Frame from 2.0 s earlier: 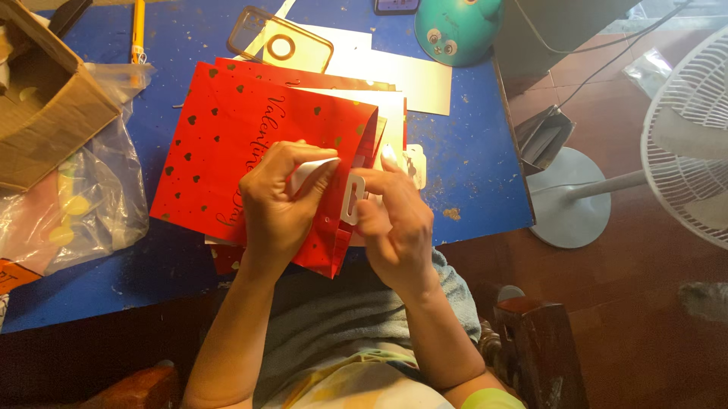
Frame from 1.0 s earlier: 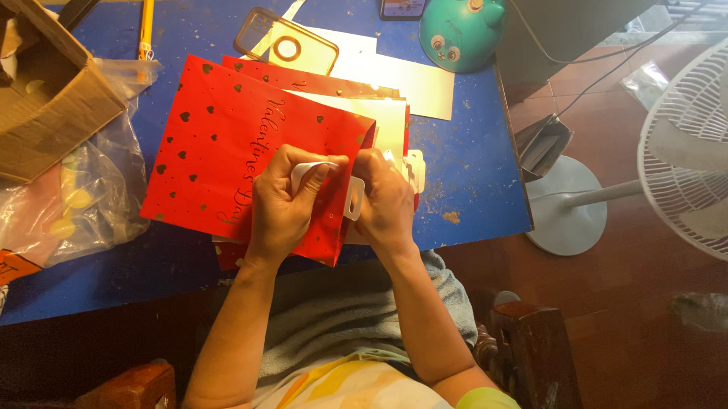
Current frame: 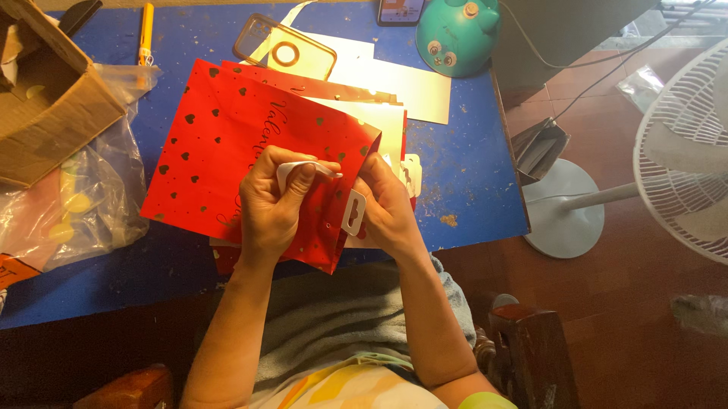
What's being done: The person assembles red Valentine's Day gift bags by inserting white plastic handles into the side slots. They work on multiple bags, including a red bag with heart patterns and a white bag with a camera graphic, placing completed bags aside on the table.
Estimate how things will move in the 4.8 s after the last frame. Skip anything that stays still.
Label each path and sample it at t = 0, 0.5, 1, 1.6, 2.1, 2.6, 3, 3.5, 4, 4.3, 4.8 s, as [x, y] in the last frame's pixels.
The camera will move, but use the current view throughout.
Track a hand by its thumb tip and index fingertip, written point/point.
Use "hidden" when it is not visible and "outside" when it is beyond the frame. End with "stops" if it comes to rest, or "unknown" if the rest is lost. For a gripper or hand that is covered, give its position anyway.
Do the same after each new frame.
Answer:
white ribbon handle: [296, 168] [287, 164] [304, 168] [287, 169] [302, 163] [295, 161] [293, 163] [296, 172] [282, 172] [274, 173] [300, 169]
left hand: [311, 167]/[313, 167] [300, 159]/[304, 157] [342, 171]/[339, 162] [317, 159]/[318, 158] [339, 175]/[337, 168] [330, 170]/[327, 161] [331, 172]/[326, 150] [335, 173]/[333, 169] [317, 161]/[317, 164] [311, 159]/[313, 159] [335, 174]/[332, 167]
right hand: [353, 178]/[342, 166] [350, 181]/[349, 181] [354, 180]/[351, 175] stops

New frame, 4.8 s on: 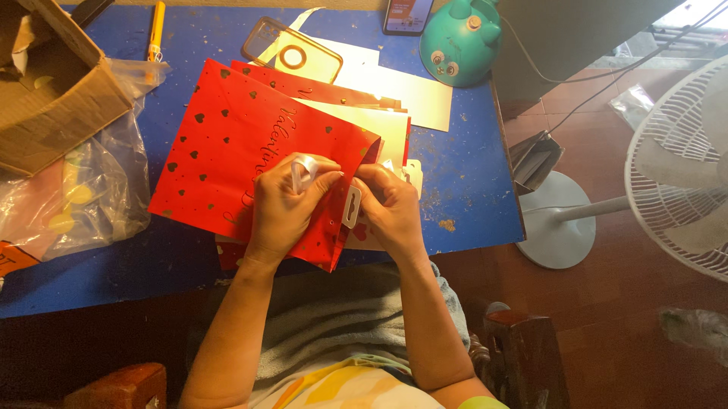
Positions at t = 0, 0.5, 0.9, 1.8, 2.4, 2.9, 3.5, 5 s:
white ribbon handle: [303, 169] [300, 167] [302, 169] [320, 175] [325, 170] [314, 165] [223, 212] [179, 265]
left hand: [337, 175]/[334, 168] [331, 170]/[333, 163] [331, 169]/[330, 168] [335, 175]/[341, 160] [342, 173]/[336, 160] [328, 162]/[329, 157] [261, 185]/[263, 178] [321, 245]/[326, 226]
right hand: [353, 181]/[350, 173] [354, 180]/[350, 174] [351, 176]/[352, 171] [352, 173]/[353, 166] [365, 179]/[359, 169] [360, 174]/[356, 164] [315, 149]/[308, 140] [386, 223]/[363, 194]

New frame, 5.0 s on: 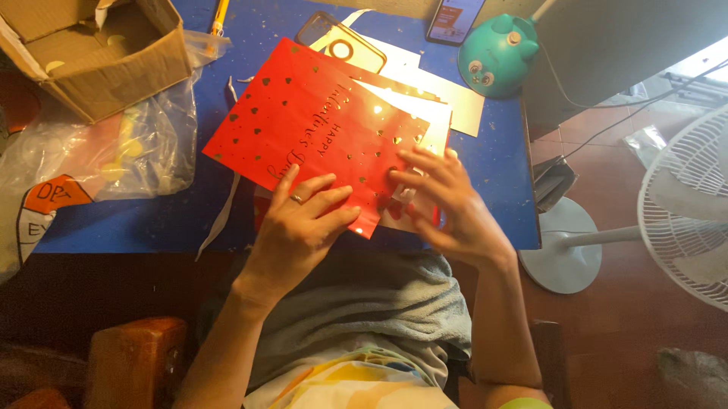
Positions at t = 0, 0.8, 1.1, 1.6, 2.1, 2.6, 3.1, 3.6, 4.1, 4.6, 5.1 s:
red Valentine's gift bag with hearts: [318, 139] [345, 144] [333, 150] [311, 149] [308, 153] stops
white ribbon handle: hidden [420, 170] [407, 165] [382, 168] [379, 178] [377, 182] [385, 183] [379, 185] [375, 183] [365, 167] [359, 167]
left hand: [347, 224]/[356, 206] [376, 198]/[392, 182] [391, 198]/[402, 182] [374, 162]/[377, 149] [382, 163]/[372, 168] [378, 175]/[370, 179] [386, 168]/[380, 165] [388, 161]/[384, 151] [382, 163]/[382, 146] [385, 165]/[380, 151] [379, 160]/[374, 159]
right hand: [413, 211]/[396, 179] [433, 170]/[449, 132] [427, 171]/[435, 141] [410, 170]/[409, 143] [399, 162]/[402, 138] [392, 170]/[398, 149] [394, 169]/[402, 145] [396, 167]/[408, 140] [398, 167]/[407, 138] [407, 162]/[398, 149] [405, 163]/[395, 150]

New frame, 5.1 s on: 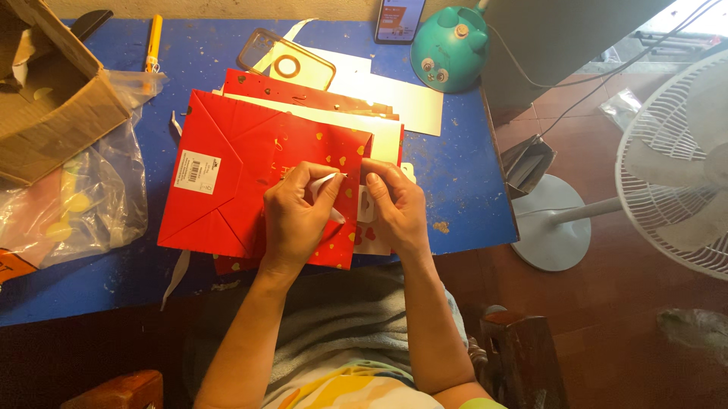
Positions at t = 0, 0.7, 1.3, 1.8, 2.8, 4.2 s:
white ribbon handle: [322, 187] [307, 186] [315, 184] [308, 175] [323, 165] [302, 172]
left hand: [341, 177]/[336, 176] [320, 173]/[315, 173] [336, 177]/[330, 174] [331, 175]/[322, 164] [347, 178]/[336, 157] [339, 176]/[309, 139]
right hand: [370, 175]/[359, 162] [350, 191]/[351, 168] [346, 190]/[346, 165] [342, 192]/[347, 168] [348, 187]/[355, 172] [354, 183]/[355, 178]

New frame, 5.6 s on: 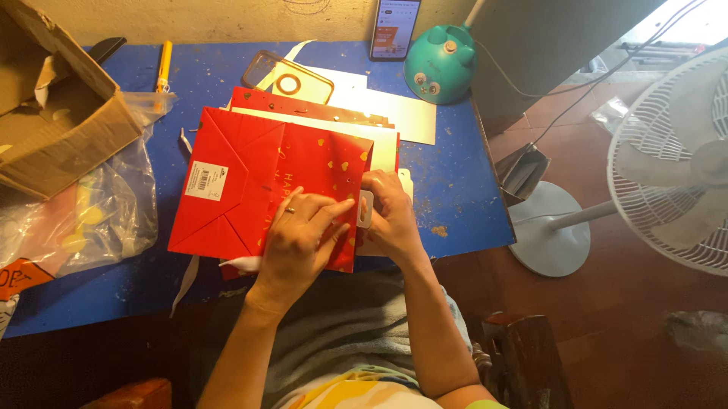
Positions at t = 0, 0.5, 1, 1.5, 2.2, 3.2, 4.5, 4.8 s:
white ribbon handle: [245, 265] [333, 264] [327, 261] [322, 264] [317, 264] [308, 254] [313, 274] [317, 273]
left hand: [347, 228]/[349, 201] [337, 205]/[330, 202] [333, 206]/[327, 204] [336, 207]/[329, 203] [338, 208]/[333, 201] [319, 196]/[319, 193] [328, 198]/[320, 196] [335, 206]/[326, 198]
right hand: [350, 198]/[351, 183] [352, 211]/[348, 190] [348, 215]/[345, 203] [346, 221]/[346, 205] [356, 214]/[352, 211] [355, 205]/[356, 200] [347, 209]/[343, 200] [353, 205]/[351, 201]

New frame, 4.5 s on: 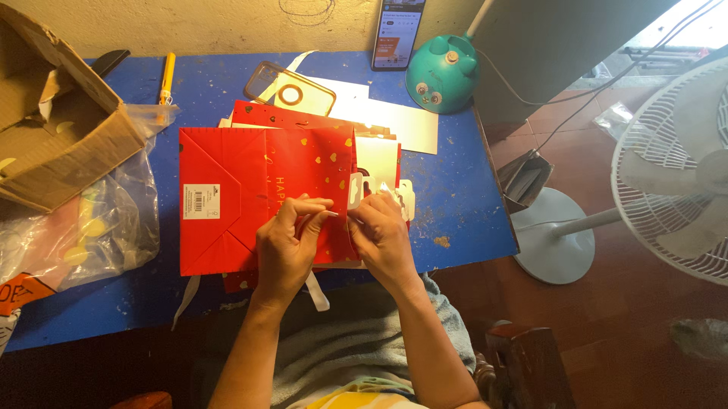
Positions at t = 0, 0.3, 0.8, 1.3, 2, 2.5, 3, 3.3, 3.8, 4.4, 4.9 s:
white ribbon handle: [314, 286] [318, 285] [327, 270] [319, 272] [304, 228] [312, 232] [324, 233] [322, 229] [318, 227] [315, 244] [311, 230]
left hand: [329, 210]/[321, 208] [337, 217]/[327, 209] [338, 226]/[337, 206] [334, 215]/[331, 209] [321, 218]/[316, 201] [321, 227]/[328, 199] [333, 229]/[333, 197] [334, 226]/[333, 198] [336, 226]/[330, 195] [336, 219]/[327, 207] [334, 214]/[328, 211]
right hand: [349, 220]/[344, 211] [354, 216]/[353, 213] [363, 222]/[352, 221] [361, 214]/[354, 207] [354, 219]/[352, 210] [350, 219]/[351, 213] [355, 219]/[354, 212] [368, 204]/[358, 211] [379, 199]/[370, 196] [360, 207]/[355, 199] [357, 212]/[352, 205]

